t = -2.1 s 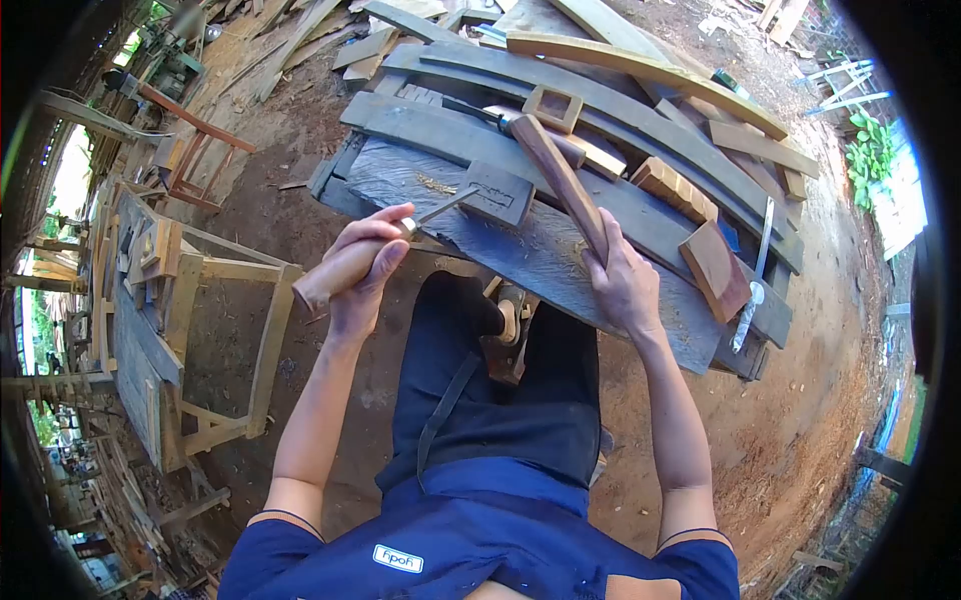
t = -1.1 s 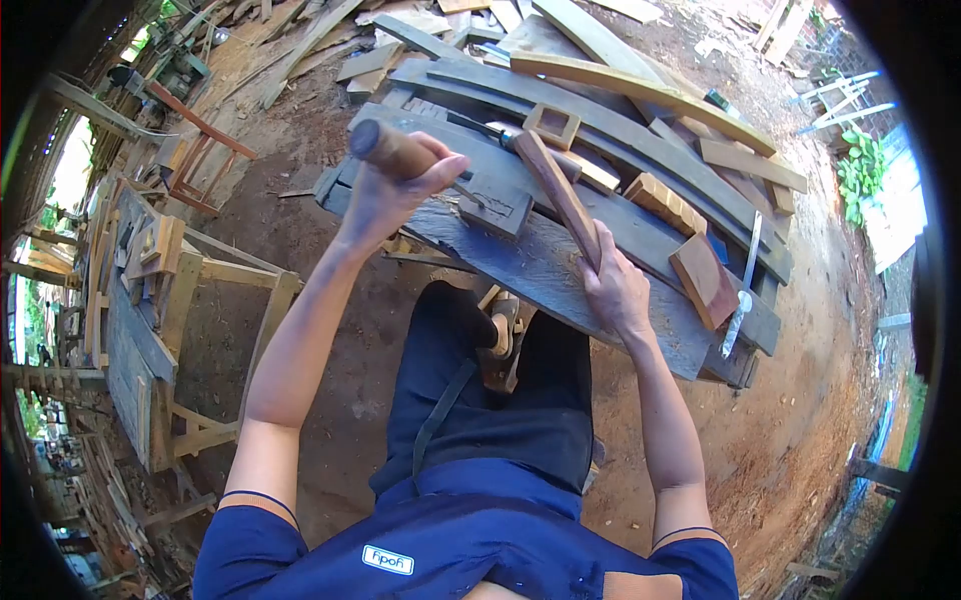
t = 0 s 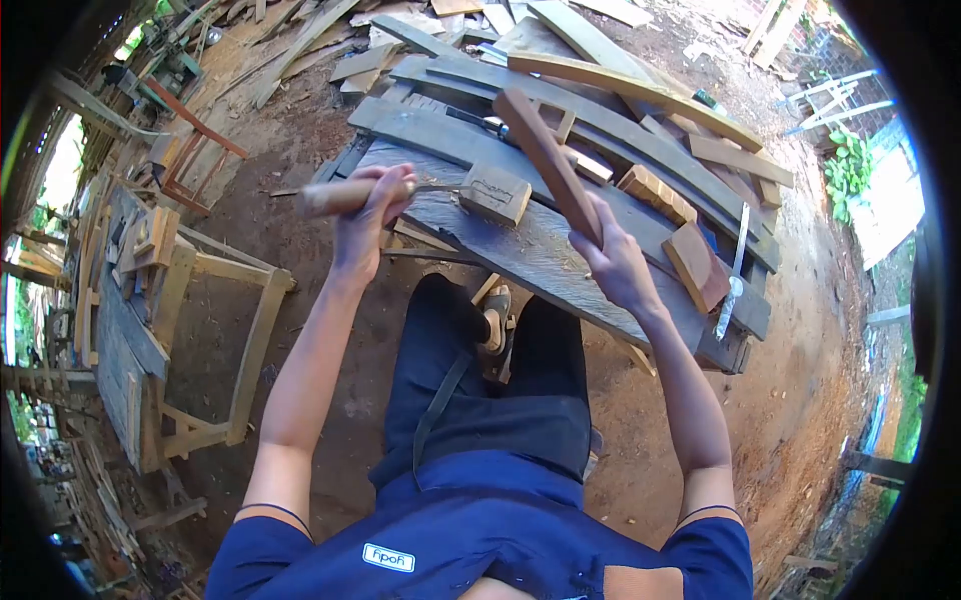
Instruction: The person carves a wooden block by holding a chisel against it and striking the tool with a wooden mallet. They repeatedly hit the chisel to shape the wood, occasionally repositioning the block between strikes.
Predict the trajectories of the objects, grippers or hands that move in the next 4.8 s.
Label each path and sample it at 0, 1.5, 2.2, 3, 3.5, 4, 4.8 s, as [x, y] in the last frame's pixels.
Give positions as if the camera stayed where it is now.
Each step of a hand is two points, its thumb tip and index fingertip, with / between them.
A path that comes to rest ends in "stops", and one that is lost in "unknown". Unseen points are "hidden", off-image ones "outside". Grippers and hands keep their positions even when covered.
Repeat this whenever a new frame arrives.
chisel with wooden handle: [372, 193] [412, 159] [437, 153] [395, 183] [422, 174] [468, 147] [425, 193]
wooden stick mallet: [554, 169] [561, 191] [554, 86] [570, 195] [565, 196] [499, 104] [578, 193]
left hand: [398, 174]/[395, 172] [461, 159]/[451, 156] [486, 161]/[474, 161] [423, 166]/[420, 162] [473, 171]/[462, 167] [510, 155]/[494, 155] [487, 183]/[472, 183]
right hand: [574, 235]/[586, 194] [579, 248]/[594, 213] [558, 193]/[562, 108] [584, 249]/[596, 218] [581, 251]/[595, 219] [588, 212]/[589, 124] [596, 251]/[608, 216]

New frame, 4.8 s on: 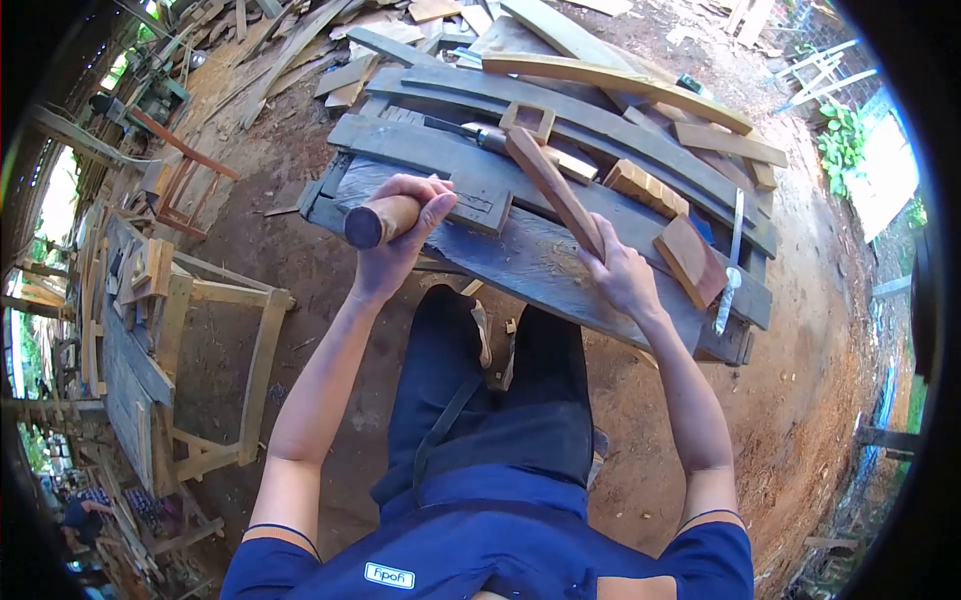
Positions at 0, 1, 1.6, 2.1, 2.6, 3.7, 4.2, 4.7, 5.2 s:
chisel with wooden handle: [393, 216] [424, 175] [415, 188] [414, 185] [448, 179] [351, 211] [363, 131] [414, 104] [433, 94]
wooden stick mallet: [560, 195] [563, 196] [559, 198] [558, 198] [558, 156] [561, 187] stops
left hand: [455, 199]/[440, 201] [478, 164]/[463, 173] [475, 173]/[460, 187] [477, 171]/[461, 184] [498, 168]/[481, 180] [302, 183]/[325, 195] [307, 94]/[325, 107] [378, 47]/[414, 69] [420, 38]/[449, 65]
right hand: [583, 254]/[594, 217] [584, 254]/[597, 218] [583, 257]/[595, 218] [582, 257]/[595, 219] [580, 227]/[592, 184] [577, 243]/[586, 212] stops

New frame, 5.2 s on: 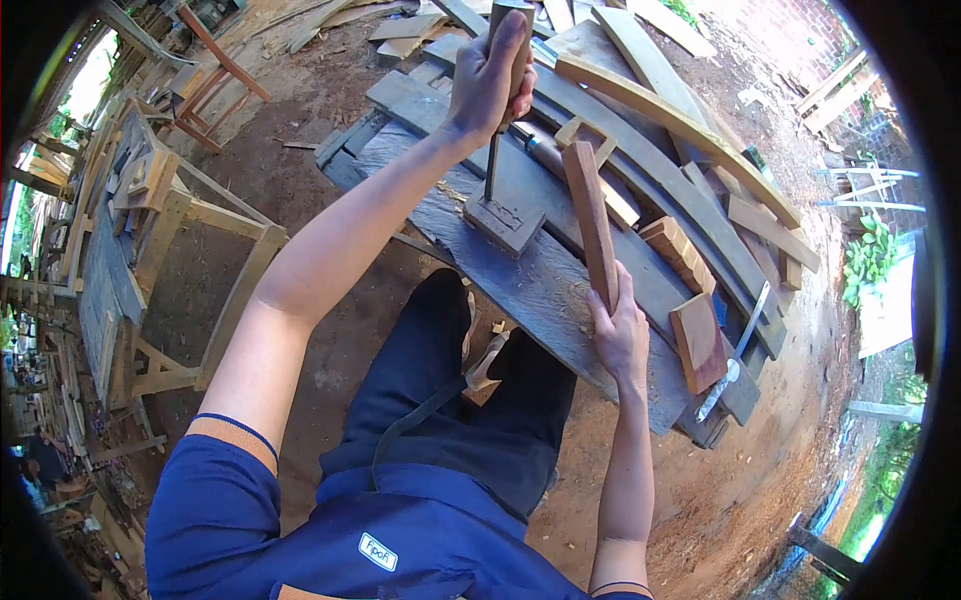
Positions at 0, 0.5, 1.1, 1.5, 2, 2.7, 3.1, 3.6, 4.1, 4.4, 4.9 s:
chisel with wooden handle: [503, 90] [552, 83] [533, 101] [430, 85] [479, 88] [496, 88] [519, 82] [535, 97] [444, 97] [448, 95] [510, 98]
wooden stick mallet: [595, 226] [608, 225] [652, 111] [611, 237] [595, 242] [590, 238] [597, 244] [682, 32] [623, 237] [609, 250] [603, 250]
left hand: [512, 22]/[531, 62] [599, 86]/[573, 93] [566, 100]/[551, 103] [458, 45]/[447, 62] [515, 55]/[505, 62] [540, 63]/[524, 67] [557, 75]/[544, 84] [572, 99]/[559, 101] [463, 48]/[457, 75] [468, 42]/[462, 73] [554, 73]/[539, 77]
right hand: [594, 294]/[617, 260] [608, 285]/[622, 257] [658, 186]/[665, 148] [603, 284]/[618, 255] [591, 303]/[610, 275] [589, 300]/[609, 270] [597, 298]/[615, 268] [711, 147]/[717, 103] [611, 287]/[621, 259] [600, 298]/[615, 271] [597, 298]/[614, 270]

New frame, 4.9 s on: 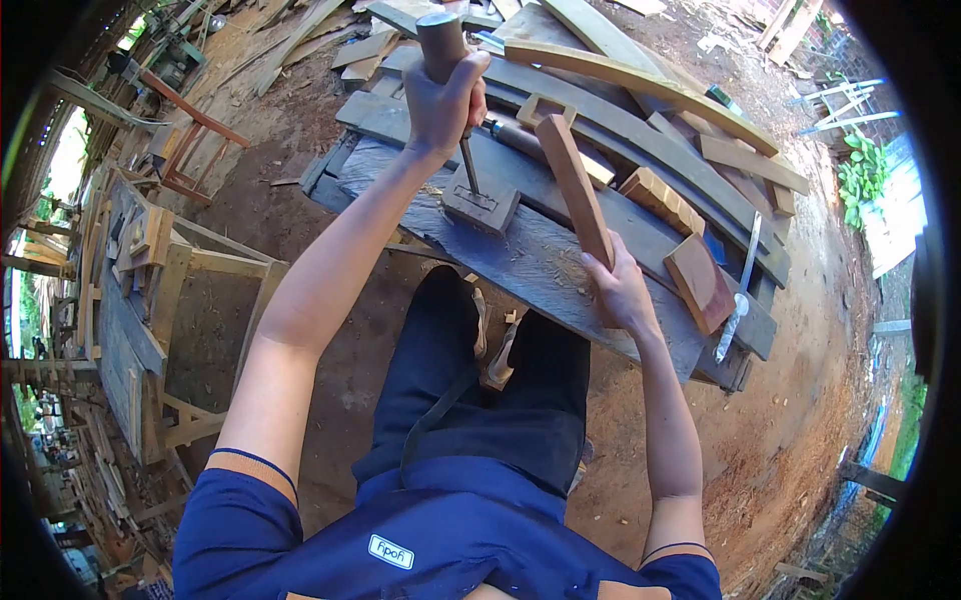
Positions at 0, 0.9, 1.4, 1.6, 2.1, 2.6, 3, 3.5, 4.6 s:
chisel with wooden handle: [452, 87] [481, 85] [375, 130] [370, 121] [448, 98] [478, 89] [488, 96] [450, 102] [460, 107]
wooden stick mallet: [581, 210] [601, 25] [600, 194] [602, 220] [608, 217] [601, 211] [532, 39] [638, 149] [603, 223]
left hand: [485, 55]/[474, 63] [514, 77]/[505, 85] [370, 81]/[368, 99] [362, 73]/[360, 95] [473, 65]/[465, 71] [509, 77]/[500, 85] [515, 87]/[507, 86] [473, 76]/[469, 87] [487, 69]/[478, 82]
right hand: [585, 256]/[598, 228] [616, 70]/[607, 52] [603, 229]/[607, 212] [603, 252]/[608, 235] [608, 248]/[610, 235] [606, 241]/[613, 226] [618, 108]/[617, 63] [637, 204]/[635, 184] [605, 260]/[617, 238]

